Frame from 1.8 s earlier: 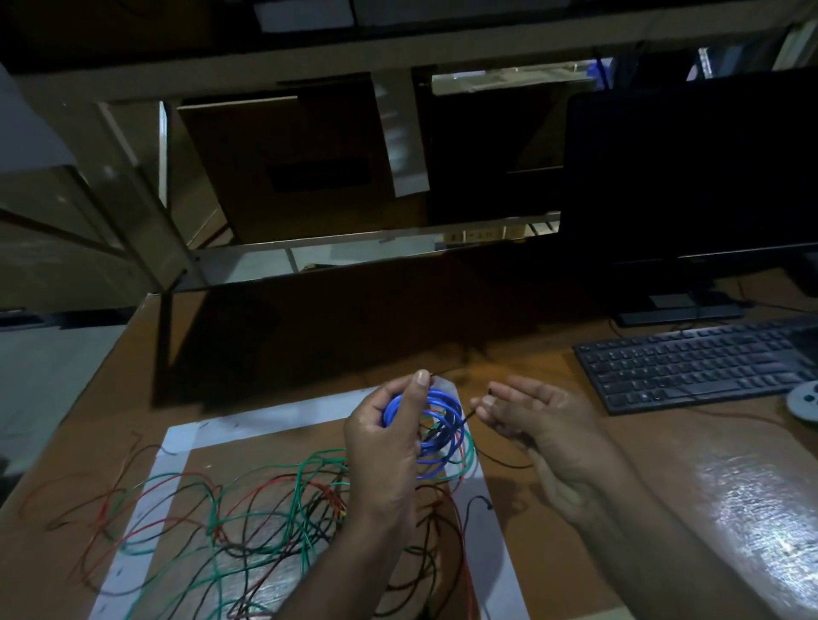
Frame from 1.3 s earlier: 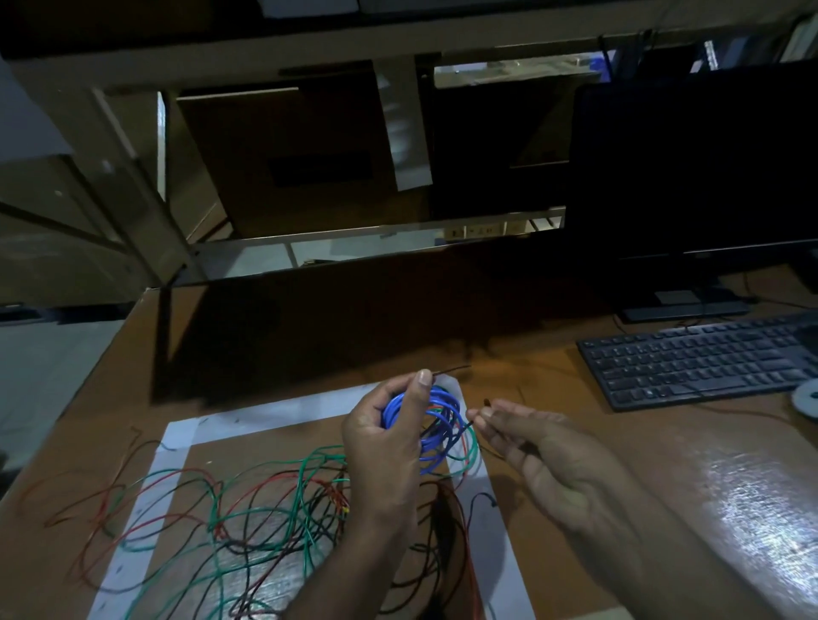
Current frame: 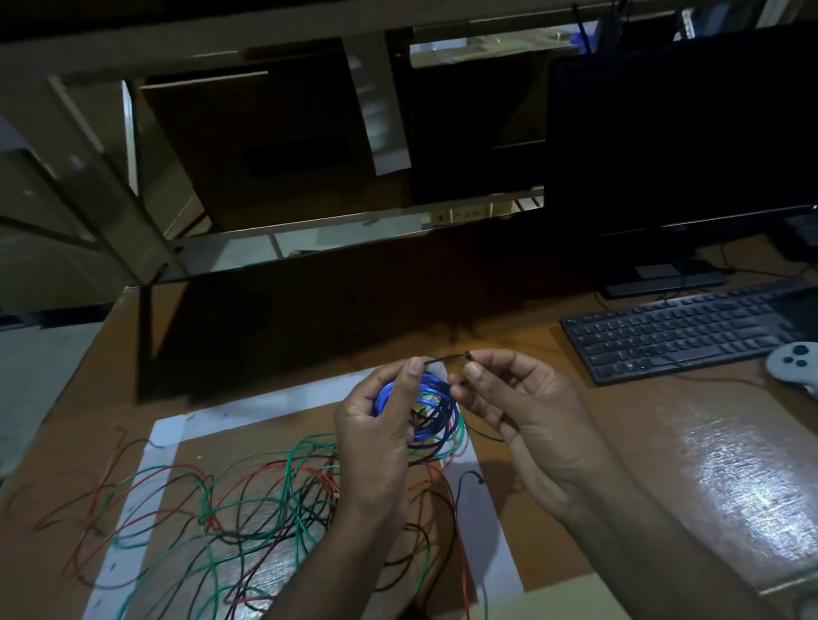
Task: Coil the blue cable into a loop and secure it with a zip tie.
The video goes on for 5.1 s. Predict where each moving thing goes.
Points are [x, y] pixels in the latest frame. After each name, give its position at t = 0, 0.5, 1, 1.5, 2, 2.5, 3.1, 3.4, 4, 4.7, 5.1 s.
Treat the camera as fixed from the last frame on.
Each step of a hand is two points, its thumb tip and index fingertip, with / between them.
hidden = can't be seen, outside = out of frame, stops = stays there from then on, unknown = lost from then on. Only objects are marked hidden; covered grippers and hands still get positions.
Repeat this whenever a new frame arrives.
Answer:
blue cable coil: [418, 410] [416, 413] [416, 414] [416, 413] [417, 415] [419, 419] [424, 420] [423, 421] [423, 419] [401, 410] [397, 407]
black zip tie: [455, 357] [453, 358] [453, 360] [453, 360] [453, 363] [449, 365] [443, 368] [442, 369] [441, 374] [455, 363] [445, 366]
left hand: [418, 360]/[426, 359] [418, 364]/[423, 363] [417, 366]/[425, 364] [415, 364]/[424, 364] [417, 366]/[425, 366] [420, 370]/[428, 368] [425, 368]/[437, 369] [427, 367]/[436, 367] [430, 370]/[443, 368] [393, 355]/[412, 357] [382, 353]/[402, 354]
right hand: [469, 368]/[468, 355] [467, 371]/[466, 358] [469, 372]/[468, 357] [470, 372]/[467, 359] [465, 374]/[464, 361] [454, 377]/[457, 368] [453, 366]/[453, 361] [457, 363]/[457, 362] [449, 364]/[449, 365] [475, 352]/[476, 352] [493, 344]/[491, 349]

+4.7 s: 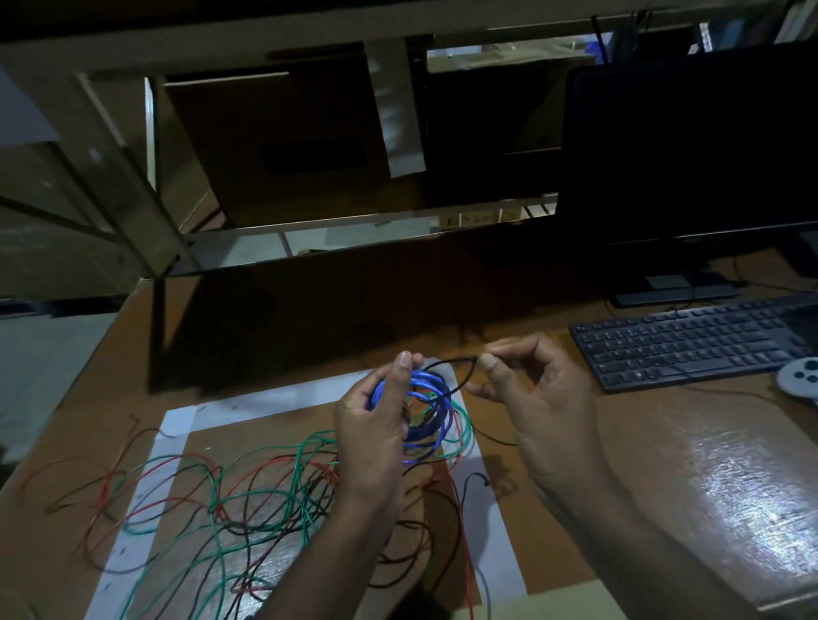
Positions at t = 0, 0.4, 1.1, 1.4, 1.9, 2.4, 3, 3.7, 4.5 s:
blue cable coil: [413, 408] [409, 405] [398, 398] [381, 398] [390, 405] [419, 377] [474, 379] [489, 358] [488, 369]
black zip tie: [468, 364] [458, 367] [456, 378] [437, 397] [445, 410] [418, 391] [471, 376] [505, 349] [483, 348]
left hand: [407, 354]/[425, 357] [397, 351]/[415, 353] [377, 338]/[396, 350] [361, 334]/[381, 353] [373, 346]/[390, 369] [390, 324]/[411, 340] [436, 345]/[467, 362] [423, 343]/[436, 352] [398, 345]/[419, 349]
right hand: [488, 354]/[489, 354] [506, 347]/[504, 351] [517, 340]/[518, 343] [482, 369]/[485, 368] [486, 372]/[492, 376] [452, 411]/[469, 373] [498, 383]/[497, 389] [504, 359]/[509, 360] [487, 398]/[487, 385]

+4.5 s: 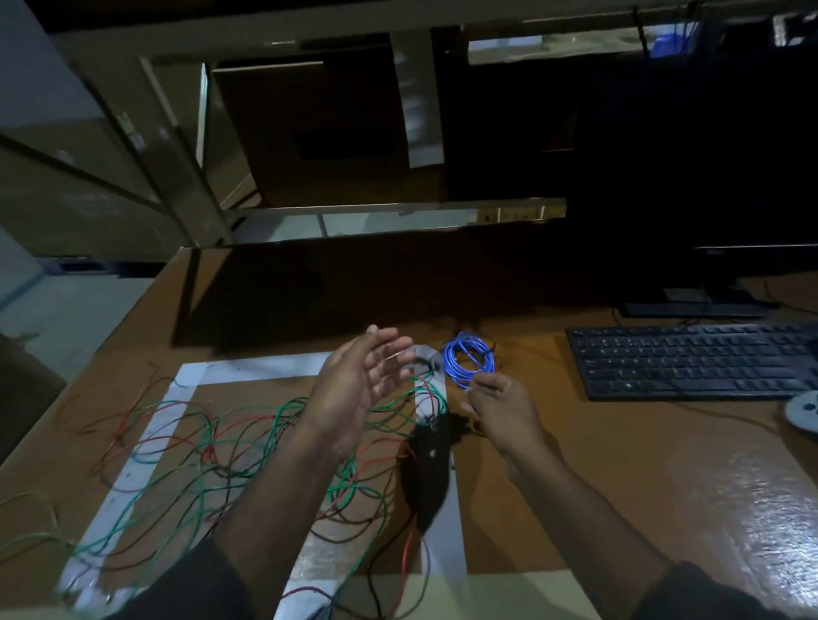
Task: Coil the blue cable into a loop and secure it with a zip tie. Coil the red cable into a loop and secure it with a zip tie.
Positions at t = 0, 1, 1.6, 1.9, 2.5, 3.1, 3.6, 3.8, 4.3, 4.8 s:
blue cable coil: [469, 360] [453, 365] stops
black zip tie: [470, 340] [481, 354] [481, 354] [481, 354] [481, 354] hidden hidden hidden hidden hidden
red cable: [249, 426] [315, 448] [270, 419] [280, 504] [281, 418] [290, 342] [305, 299] [307, 265] [287, 254] [317, 257]
tangle of green and black cables: [275, 447] [310, 464] [294, 454] [288, 452] [256, 442] stops
left hand: [373, 325]/[396, 332] [236, 430]/[248, 424] [184, 446]/[187, 433] [225, 542]/[235, 503] [185, 409]/[203, 403] [212, 435]/[208, 444] [123, 356]/[153, 385] [99, 309]/[135, 335] [116, 277]/[164, 294] [179, 251]/[220, 275]
right hand: [465, 389]/[469, 377] [367, 443]/[366, 429] [347, 426]/[344, 428] [340, 441]/[330, 425] [307, 460]/[332, 427] [225, 356]/[212, 382] [354, 357]/[352, 363] [317, 386]/[378, 358] [282, 362]/[327, 341] [273, 357]/[264, 301]

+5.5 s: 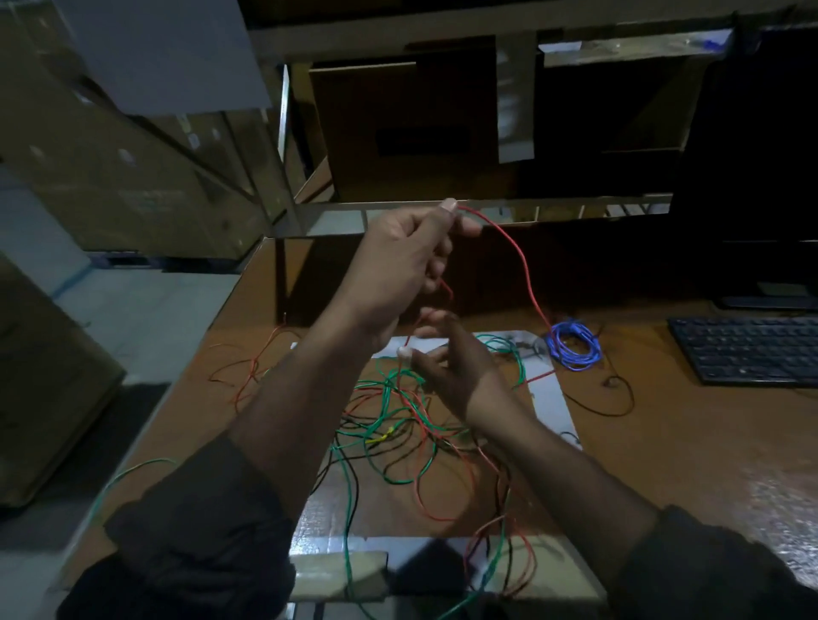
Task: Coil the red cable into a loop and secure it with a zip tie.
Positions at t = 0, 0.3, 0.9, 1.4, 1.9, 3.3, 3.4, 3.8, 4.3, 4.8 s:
red cable: [509, 239] [484, 279] [488, 322] [412, 215] [374, 153] [429, 285] [428, 290] [447, 325] [401, 264] [401, 262]
tangle of green and black cables: [390, 413] [390, 413] [410, 413] [398, 398] [394, 401] [426, 430] [420, 425] [370, 411] stops
left hand: [441, 201]/[469, 227] [395, 211]/[440, 238] [388, 319]/[392, 365] [361, 187]/[371, 214] [297, 132]/[288, 151] [444, 367]/[443, 392] [426, 375]/[422, 389] [377, 254]/[392, 305] [347, 161]/[333, 212] [396, 245]/[383, 276]
right hand: [401, 343]/[414, 319] [440, 297]/[420, 314] [556, 199]/[523, 212] [391, 381]/[372, 332] [464, 413]/[428, 380] [456, 179]/[438, 212] [460, 172]/[442, 206] [511, 246]/[480, 263] [465, 298]/[499, 340] [415, 285]/[400, 241]

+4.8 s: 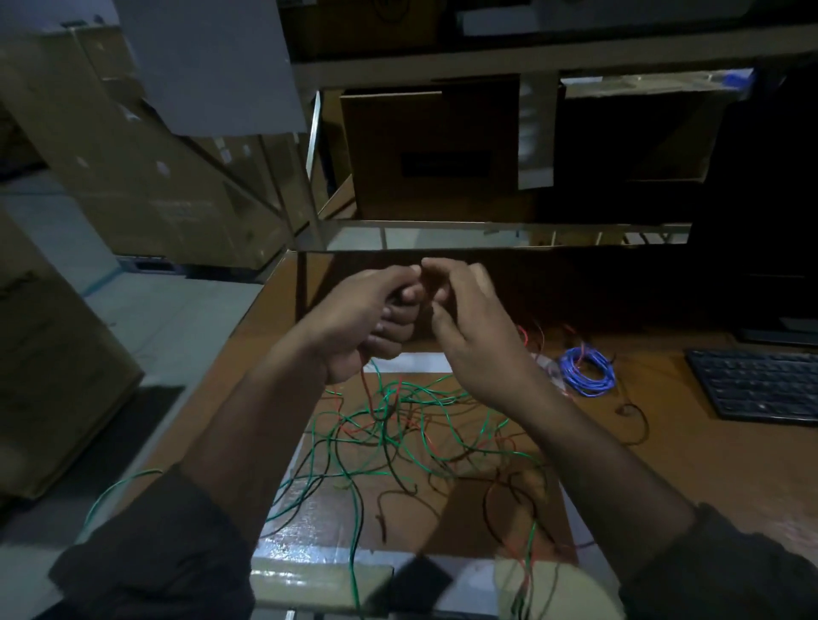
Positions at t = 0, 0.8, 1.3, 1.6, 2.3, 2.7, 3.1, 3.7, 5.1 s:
red cable: [423, 281] [423, 249] [373, 320] [377, 334] [420, 338] [407, 334] [352, 299] [362, 323] [325, 309]
left hand: [419, 266]/[406, 293] [343, 284]/[363, 305] [294, 236]/[330, 229] [355, 274]/[383, 272] [407, 330]/[437, 362] [396, 344]/[384, 363] [324, 276]/[323, 286] [355, 284]/[366, 314] [325, 263]/[344, 287]
right hand: [435, 304]/[423, 261] [493, 275]/[492, 288] [429, 397]/[424, 391] [408, 398]/[403, 398] [457, 287]/[452, 308] [464, 253]/[455, 275] [423, 331]/[424, 350] [375, 344]/[385, 348] [373, 383]/[369, 381]

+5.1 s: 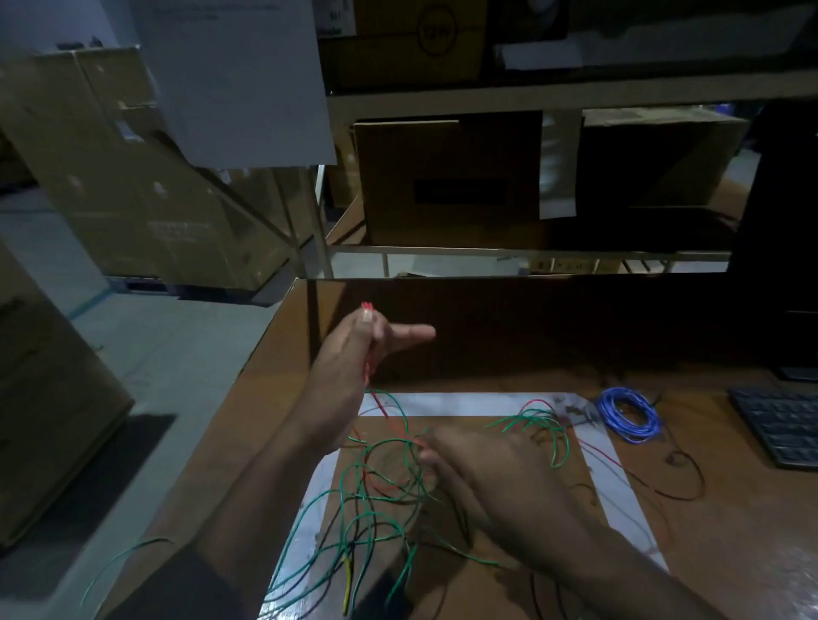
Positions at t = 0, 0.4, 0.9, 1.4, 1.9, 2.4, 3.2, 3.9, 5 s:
red cable: [371, 364] [424, 365] [386, 335] [376, 367] [429, 374] [375, 332] [414, 366] [389, 357] [430, 387]
left hand: [369, 312]/[393, 340] [423, 350]/[440, 388] [348, 303]/[350, 314] [366, 313]/[388, 339] [413, 349]/[416, 388] [344, 304]/[340, 307] [413, 355]/[427, 391] [359, 320]/[347, 337] [445, 383]/[433, 418]
right hand: [427, 450]/[418, 444] [461, 329]/[486, 343] [495, 369]/[493, 386] [409, 460]/[399, 449] [468, 334]/[492, 347] [489, 392]/[485, 414] [443, 368]/[447, 377] [490, 354]/[496, 379] [454, 397]/[467, 380]

